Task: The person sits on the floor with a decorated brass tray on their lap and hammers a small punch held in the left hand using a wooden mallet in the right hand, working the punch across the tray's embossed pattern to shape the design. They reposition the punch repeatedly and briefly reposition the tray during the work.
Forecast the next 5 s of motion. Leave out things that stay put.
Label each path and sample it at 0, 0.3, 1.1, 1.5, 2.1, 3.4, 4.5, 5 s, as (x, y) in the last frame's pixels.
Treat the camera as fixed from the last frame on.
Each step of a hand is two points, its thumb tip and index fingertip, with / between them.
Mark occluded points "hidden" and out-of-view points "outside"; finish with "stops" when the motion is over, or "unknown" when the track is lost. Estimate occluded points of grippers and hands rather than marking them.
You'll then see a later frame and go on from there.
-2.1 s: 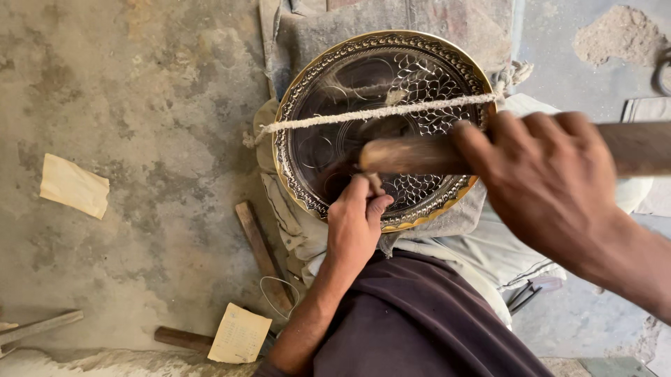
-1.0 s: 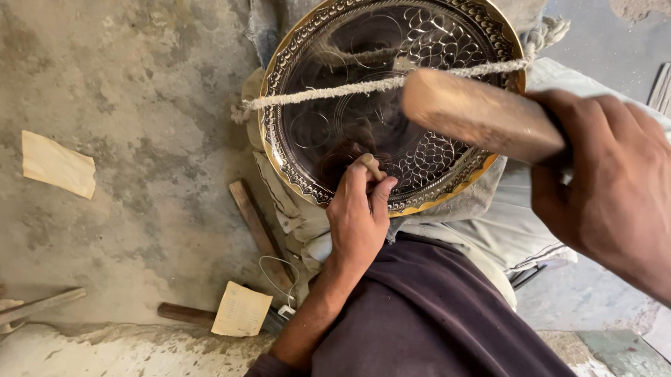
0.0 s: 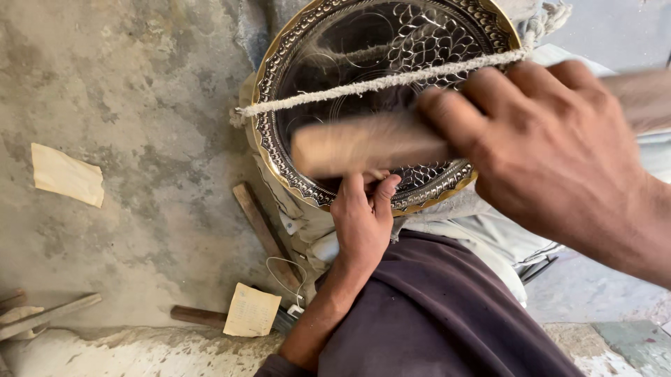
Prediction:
wooden mallet: (503, 126) (560, 146) (613, 205) (603, 162) (556, 122) (519, 112) (549, 237) (589, 156)
small metal punch: (377, 175) (410, 159) (495, 167) (375, 144) (376, 168) (377, 170) (461, 194) (377, 153)
left hand: (396, 175)/(380, 170) (414, 175)/(406, 148) (516, 214)/(508, 189) (409, 159)/(398, 143) (400, 171)/(382, 159) (399, 170)/(384, 169) (436, 186)/(460, 184) (403, 157)/(388, 158)
right hand: (485, 125)/(447, 80) (565, 149)/(548, 106) (597, 290)/(544, 227) (556, 242)/(532, 187) (554, 163)/(570, 81) (483, 114)/(470, 76) (523, 237)/(541, 201) (576, 166)/(600, 120)

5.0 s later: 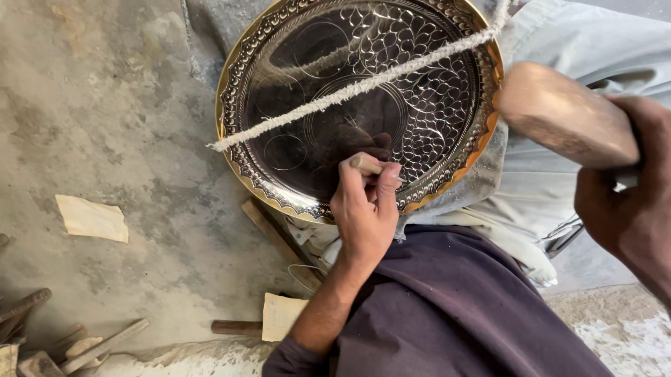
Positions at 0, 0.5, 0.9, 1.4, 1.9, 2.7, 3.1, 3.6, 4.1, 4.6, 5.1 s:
wooden mallet: (603, 134) (508, 102) (571, 140) (547, 223) (579, 227) (587, 186) (605, 150) (583, 133) (601, 180) (631, 180) (633, 232)
small metal punch: (369, 165) (380, 166) (433, 150) (460, 194) (458, 163) (461, 162) (401, 154) (424, 153) (429, 155) (254, 257) (285, 288)
left hand: (397, 165)/(382, 167) (401, 165)/(387, 166) (435, 166)/(436, 139) (440, 191)/(464, 188) (447, 172)/(461, 149) (436, 165)/(459, 153) (422, 158)/(408, 150) (433, 163)/(430, 143) (433, 164)/(439, 150) (270, 249)/(248, 241) (299, 287)/(283, 271)
right hand: (590, 145)/(610, 93) (511, 112)/(472, 65) (585, 156)/(586, 102) (542, 228)/(568, 199) (565, 228)/(592, 215) (570, 195)/(602, 165) (603, 167)/(631, 123) (591, 151)/(596, 96) (585, 199)/(614, 171) (596, 184)/(624, 176) (601, 225)/(631, 217)

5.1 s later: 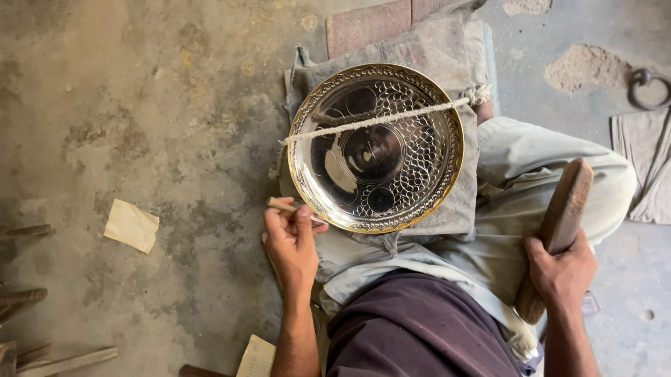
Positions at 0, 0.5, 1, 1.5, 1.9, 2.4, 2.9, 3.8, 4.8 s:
wooden mallet: (555, 241) (552, 226) (444, 119) (444, 108) (436, 110) (453, 137) (495, 182) (509, 193) (464, 135)
small metal punch: (294, 209) (350, 178) (347, 175) (352, 179) (355, 167) (377, 161) (409, 168) (397, 158) (382, 158)
left hand: (304, 208)/(295, 201) (370, 177)/(357, 179) (366, 172)/(353, 178) (370, 172)/(354, 171) (373, 169)/(359, 170) (383, 175)/(376, 153) (387, 174)/(403, 165) (389, 176)/(391, 154) (375, 168)/(379, 154)
right hand: (530, 233)/(554, 233) (520, 225)/(549, 216) (451, 130)/(437, 88) (405, 120)/(387, 100) (411, 107)/(384, 85) (474, 143)/(456, 112) (478, 208)/(485, 185) (506, 209)/(519, 182) (462, 141)/(458, 112)

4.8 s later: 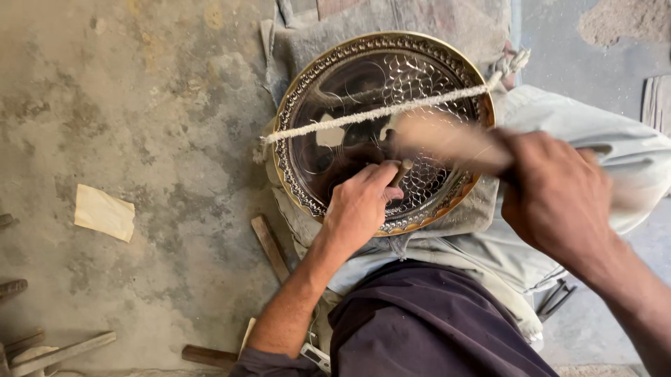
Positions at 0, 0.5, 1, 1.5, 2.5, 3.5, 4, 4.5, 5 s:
decorated brass tray: (384, 133) (384, 133) (384, 133) (384, 133) (384, 133) (384, 133) (384, 133) (384, 133) (425, 127)
wooden mallet: (514, 159) (535, 128) (506, 123) (613, 206) (431, 113) (528, 227) (583, 205) (537, 191) (555, 151)
small metal punch: (401, 173) (365, 188) (356, 176) (351, 174) (369, 175) (447, 191) (440, 169) (407, 167) (407, 158)
left hand: (392, 185)/(398, 168) (382, 185)/(367, 184) (380, 177)/(365, 181) (373, 175)/(361, 176) (391, 176)/(373, 175) (413, 187)/(445, 183) (414, 182)/(428, 165) (408, 182)/(411, 161) (426, 161)/(412, 151)
right hand: (509, 166)/(508, 129) (463, 151)/(431, 98) (508, 156)/(513, 92) (582, 209)/(618, 198) (458, 119)/(408, 67) (520, 249)/(539, 206) (527, 226)/(573, 197) (526, 199)/(531, 147) (517, 162)/(555, 132)

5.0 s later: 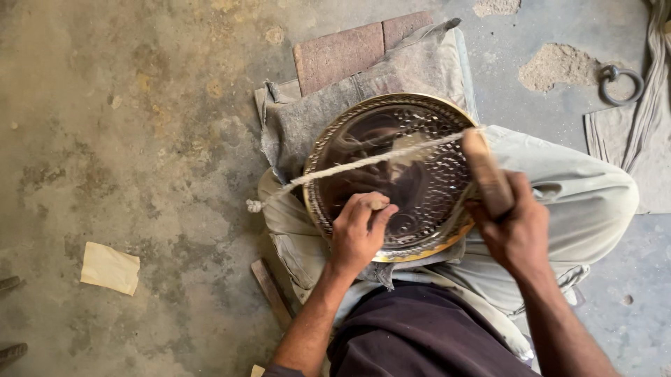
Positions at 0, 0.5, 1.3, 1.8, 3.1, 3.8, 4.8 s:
wooden mallet: (495, 191) (504, 180) (550, 235) (536, 215) (509, 184) (548, 215) (487, 183)
small metal punch: (379, 205) (407, 196) (455, 207) (451, 199) hidden (438, 199) (385, 217)
left hand: (394, 207)/(382, 200) (419, 206)/(413, 184) (445, 217)/(457, 197) (436, 212)/(450, 195) (413, 220)/(396, 214) (430, 212)/(432, 197) (408, 217)/(392, 216)
right hand: (468, 202)/(493, 176) (480, 203)/(510, 177) (536, 241)/(551, 207) (534, 225)/(543, 194) (461, 195)/(423, 169) (551, 226)/(542, 189) (466, 187)/(436, 159)

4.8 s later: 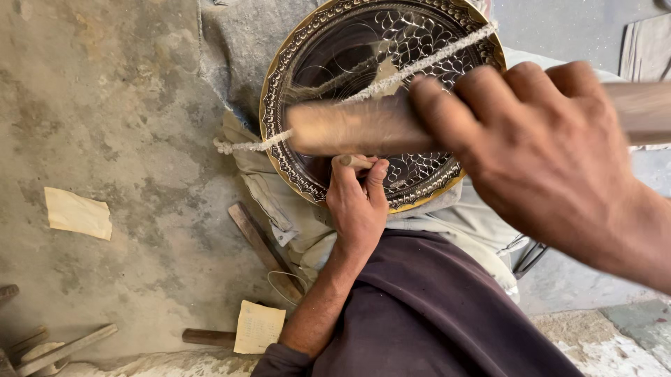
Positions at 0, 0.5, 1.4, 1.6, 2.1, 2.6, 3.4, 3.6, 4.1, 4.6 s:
wooden mallet: (493, 120) (514, 166) (521, 185) (522, 166) (527, 131) (536, 124) (553, 221) (581, 213) (566, 161) (545, 107)
small metal punch: (358, 162) (386, 160) (440, 154) (427, 145) (372, 166) (382, 156) (402, 138) (436, 136) (467, 139) (404, 129)
left hand: (386, 161)/(367, 161) (382, 160)/(371, 150) (410, 160)/(439, 148) (400, 160)/(423, 140) (389, 159)/(371, 156) (379, 169)/(363, 163) (417, 149)/(406, 121) (450, 152)/(445, 119) (454, 157)/(466, 129) (424, 145)/(407, 120)
right hand: (461, 127)/(423, 84) (515, 181)/(476, 124) (520, 199)/(536, 166) (520, 179)/(530, 149) (495, 127)/(484, 103) (452, 156)/(431, 114) (516, 227)/(532, 220) (533, 225)/(564, 202) (528, 187)/(560, 154) (540, 112)/(540, 68)

